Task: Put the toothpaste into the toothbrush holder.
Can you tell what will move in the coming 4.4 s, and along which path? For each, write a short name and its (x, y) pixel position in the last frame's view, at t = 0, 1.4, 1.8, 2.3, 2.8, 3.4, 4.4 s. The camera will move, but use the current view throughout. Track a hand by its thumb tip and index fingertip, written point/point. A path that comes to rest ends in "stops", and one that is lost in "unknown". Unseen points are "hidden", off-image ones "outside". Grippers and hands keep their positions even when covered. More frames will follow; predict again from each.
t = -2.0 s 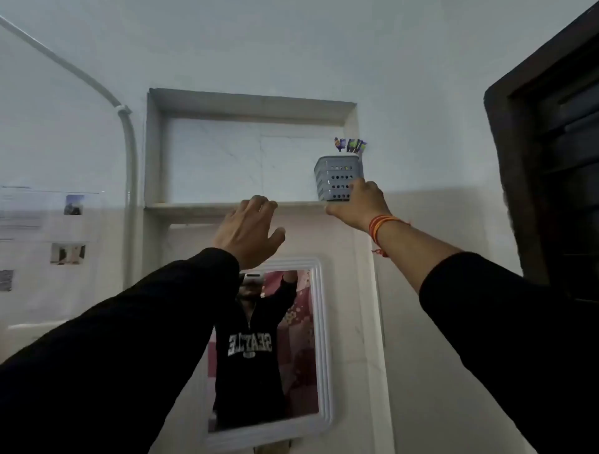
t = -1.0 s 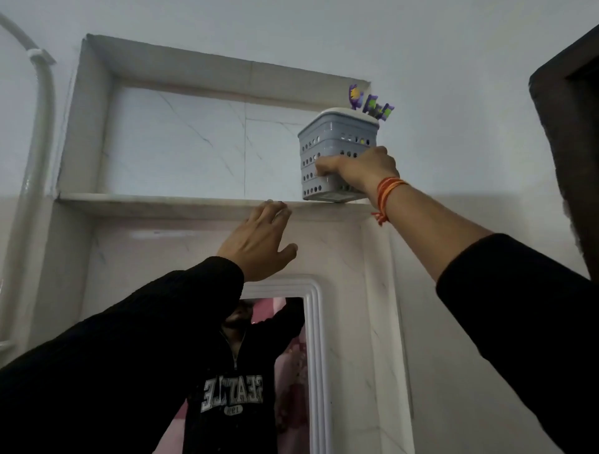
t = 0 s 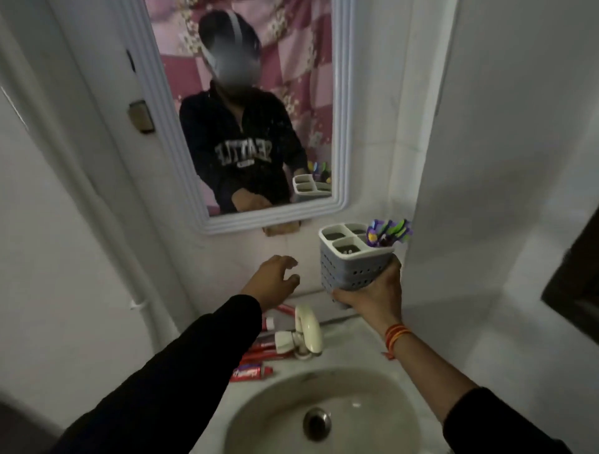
gray perforated toothbrush holder: (354, 259) (350, 320) (353, 329) (350, 323) stops
slim red toothpaste tube: (285, 309) (308, 273) (358, 288) (360, 306) stops
left hand: (296, 277)/(294, 265) (318, 272)/(299, 272) (363, 297)/(357, 298) (346, 302)/(348, 299) (263, 313)/(267, 307) (259, 311)/(257, 307) (338, 279)/(341, 281)
right hand: (331, 293)/(379, 252) (354, 355)/(360, 346) (354, 353)/(359, 332) (353, 356)/(359, 324) (352, 356)/(357, 322) (353, 360)/(357, 330) (352, 356)/(356, 331)

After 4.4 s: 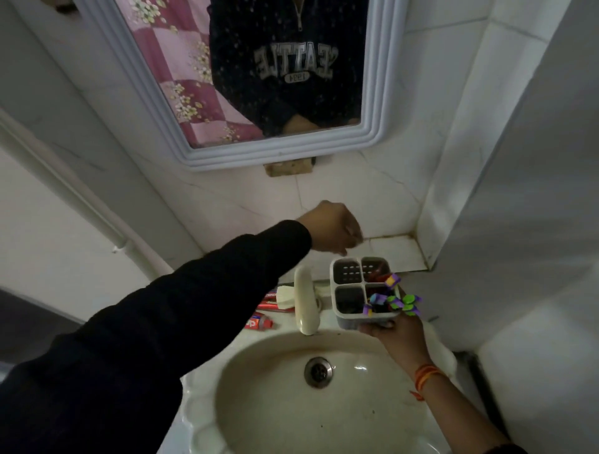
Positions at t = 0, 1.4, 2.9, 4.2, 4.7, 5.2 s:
red toothpaste tube with white cap: hidden (341, 251) (342, 271) stops
flattened red toothpaste tube: (270, 306) (270, 306) (270, 306) (270, 306) (272, 306) (271, 253)
left hand: (353, 242)/(358, 244) (336, 234)/(347, 214) (262, 291)/(261, 289) (307, 253)/(306, 251) (264, 310)/(262, 299) (269, 251)/(268, 243)

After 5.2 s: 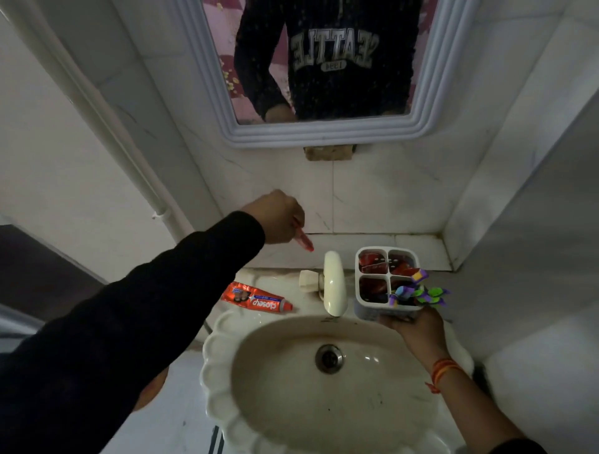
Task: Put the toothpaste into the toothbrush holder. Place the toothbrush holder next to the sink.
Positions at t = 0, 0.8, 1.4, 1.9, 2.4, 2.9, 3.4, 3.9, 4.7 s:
gray perforated toothbrush holder: (387, 283) (388, 287) (388, 281) (387, 282) (387, 283) (388, 287) (387, 285) (388, 284) (415, 255)
flattened red toothpaste tube: (301, 236) (375, 288) (372, 281) (372, 281) (372, 281) hidden hidden hidden hidden
red and blue Closeup toothpaste tube: (256, 299) (263, 302) (267, 303) (275, 286) (342, 217) (385, 287) (381, 285) (368, 282) (368, 282)
left hand: (300, 233)/(299, 225) (377, 281)/(377, 277) (251, 301)/(267, 287) (260, 289)/(264, 277) (329, 207)/(337, 198) (381, 266)/(379, 264) (379, 262)/(376, 257) (376, 320)/(375, 320) (412, 306)/(406, 269)
right hand: (378, 320)/(388, 297) (378, 319)/(391, 294) (376, 321)/(391, 296) (378, 321)/(390, 297) (378, 322)/(391, 295) (377, 321)/(390, 296) (379, 323)/(398, 293) (377, 320)/(394, 294) (409, 288)/(422, 264)

